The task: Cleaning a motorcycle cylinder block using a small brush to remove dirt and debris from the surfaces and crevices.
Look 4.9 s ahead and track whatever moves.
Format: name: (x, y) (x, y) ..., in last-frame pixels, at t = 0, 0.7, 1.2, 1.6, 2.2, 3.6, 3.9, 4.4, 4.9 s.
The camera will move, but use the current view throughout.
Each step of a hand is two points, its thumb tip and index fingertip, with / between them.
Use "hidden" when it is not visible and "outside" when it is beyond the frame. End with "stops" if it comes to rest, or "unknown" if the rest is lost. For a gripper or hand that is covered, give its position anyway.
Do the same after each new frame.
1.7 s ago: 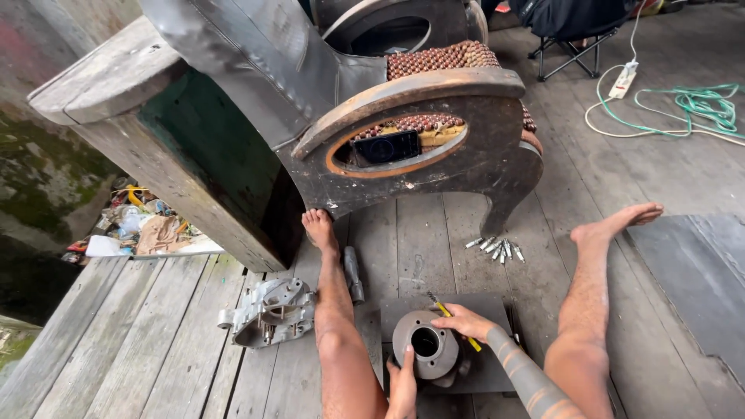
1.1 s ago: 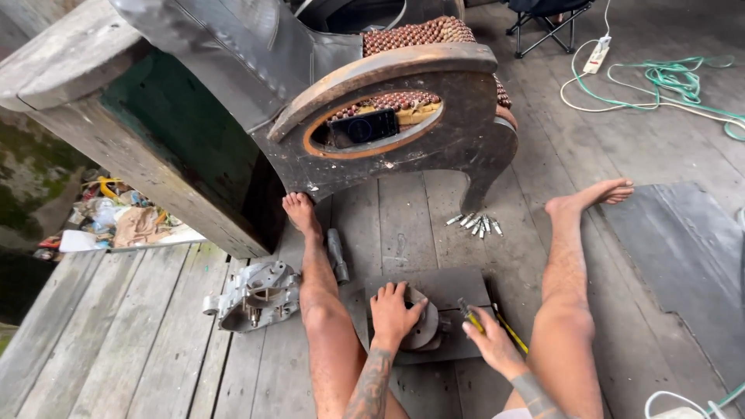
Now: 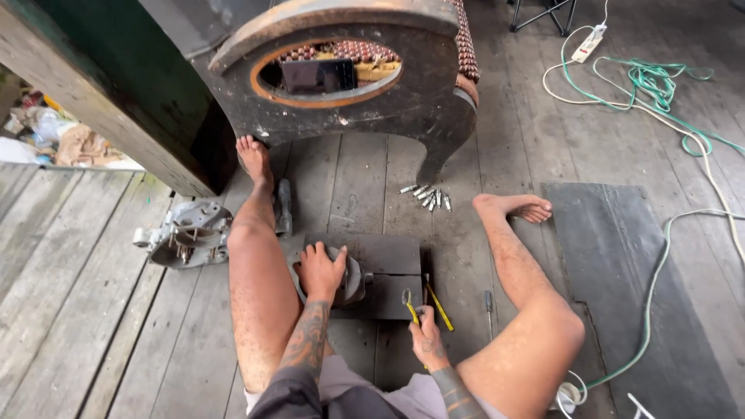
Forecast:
yellow-handled wire brush: (414, 315) (406, 298) (383, 288) (377, 283) (377, 272) (369, 262) stops
left hand: (342, 250)/(322, 254) (363, 284)/(337, 242) (363, 297)/(339, 241) stops
right hand: (414, 326)/(416, 311) (407, 302)/(409, 284) (390, 308)/(390, 287) (384, 303)/(383, 284) (373, 295)/(379, 284) (378, 285)/(376, 270) (383, 293)/(377, 278) (381, 288)/(375, 270) (379, 289)/(373, 271)

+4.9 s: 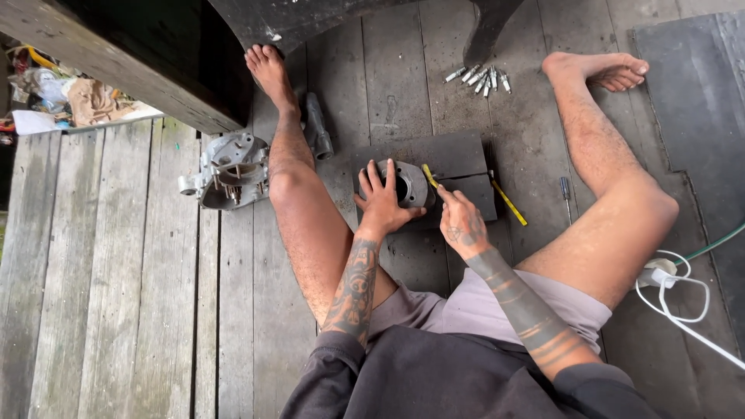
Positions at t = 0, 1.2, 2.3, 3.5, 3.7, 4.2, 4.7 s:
yellow-handled wire brush: (433, 182) (431, 181) (436, 207) (437, 197) (436, 198) (436, 187) (434, 174)
left hand: (426, 214)/(389, 162) (427, 210)/(388, 162) (427, 208)/(389, 160) (426, 209)/(387, 161) (425, 211)/(388, 163) (413, 208)/(392, 161) (421, 198)/(385, 168)
right hand: (447, 206)/(437, 188) (442, 209)/(436, 188) (451, 229)/(444, 213) (447, 223)/(446, 205) (443, 220)/(446, 204) (442, 212)/(443, 189) (446, 202)/(439, 183)

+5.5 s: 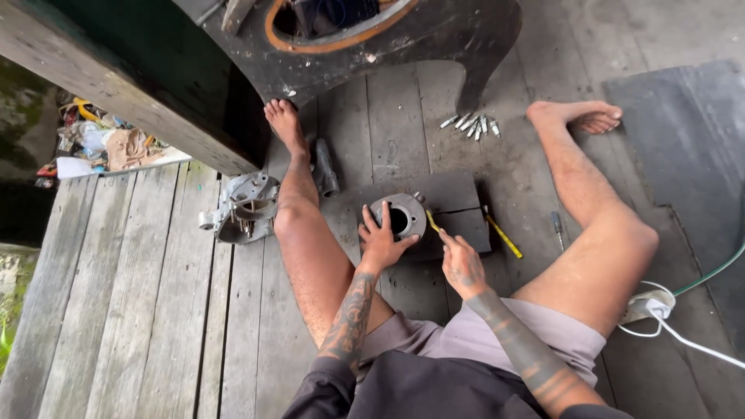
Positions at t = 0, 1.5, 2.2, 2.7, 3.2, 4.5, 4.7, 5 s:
yellow-handled wire brush: (435, 227) (435, 220) (435, 231) (434, 234) (438, 235) (432, 218) (430, 214) (427, 208)
right hand: (445, 247)/(439, 229) (440, 240)/(437, 221) (442, 253)/(440, 232) (440, 254)/(441, 235) (444, 255)/(439, 236) (444, 243)/(439, 226) (439, 236)/(435, 221) (437, 231)/(435, 215)

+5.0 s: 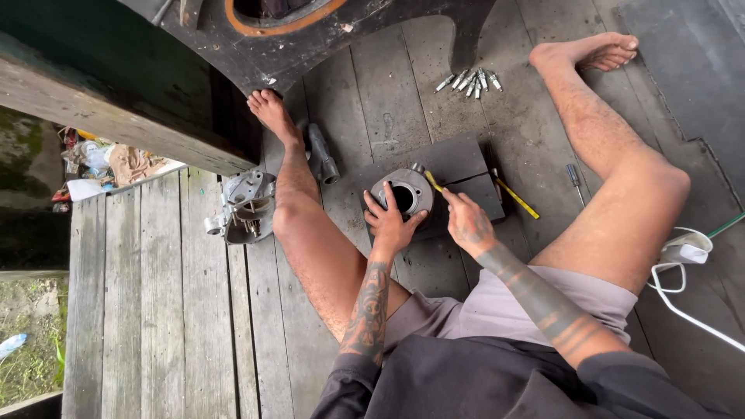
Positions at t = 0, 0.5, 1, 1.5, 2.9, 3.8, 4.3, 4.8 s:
yellow-handled wire brush: (435, 185) (435, 185) (435, 193) (440, 200) (435, 193) (439, 199) (443, 214) (444, 218)
right hand: (449, 208)/(446, 192) (449, 209)/(444, 192) (450, 218)/(442, 199) (454, 225)/(444, 207) (449, 217)/(441, 199) (452, 221)/(444, 203) (453, 231)/(447, 214) (454, 241)/(447, 223)

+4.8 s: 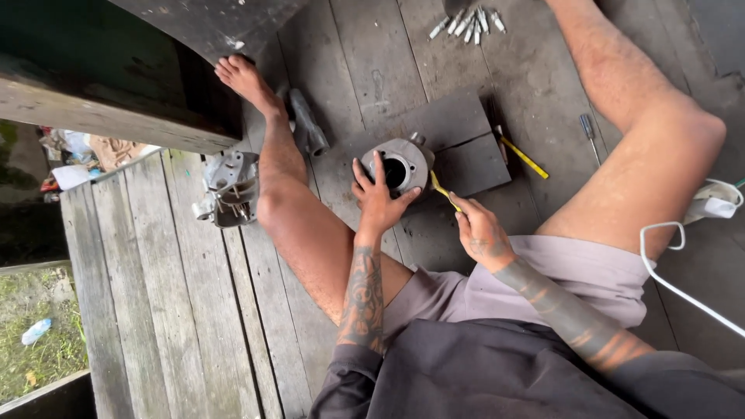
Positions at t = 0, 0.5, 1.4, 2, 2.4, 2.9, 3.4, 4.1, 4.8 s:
grey metal cylinder block: (396, 172) (397, 172) (391, 187) (390, 191) (392, 189) (398, 191) (405, 186) stops
yellow-handled wire brush: (445, 192) (476, 83) (443, 186) (460, 160) (463, 166) (463, 173) (492, 182) (441, 172) (445, 202)
left hand: (421, 195)/(373, 159) (421, 202)/(380, 158) (361, 169)/(361, 170) (360, 177)/(362, 176) (362, 175)/(362, 174) (365, 176)/(362, 175) (371, 171)/(369, 170) (373, 175)/(373, 174) (372, 175)/(368, 177)
right hand: (457, 216)/(448, 197) (485, 108)/(487, 78) (433, 190)/(449, 179) (448, 174)/(460, 165) (452, 173)/(467, 162) (452, 180)/(464, 172) (499, 183)/(495, 166) (455, 194)/(443, 174) (460, 217)/(449, 199)

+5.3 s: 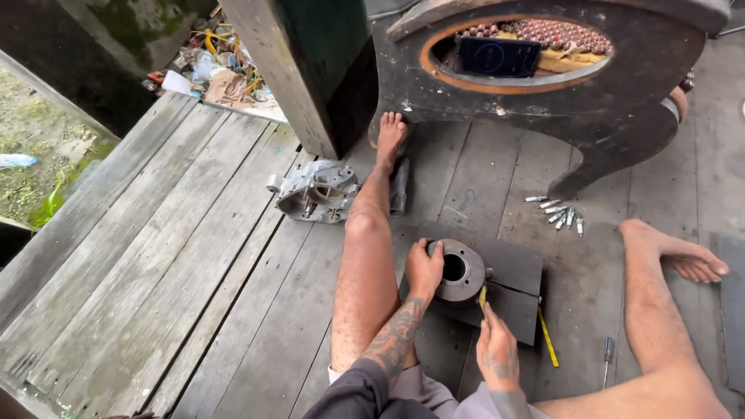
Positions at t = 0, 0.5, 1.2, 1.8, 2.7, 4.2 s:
yellow-handled wire brush: (483, 303) (489, 303) (485, 306) (520, 313) (536, 284) (498, 284)
right hand: (487, 325)/(486, 306) (488, 320)/(489, 300) (485, 331)/(483, 309) (525, 324)/(521, 312) (531, 291)/(535, 288) (501, 294)/(502, 288)

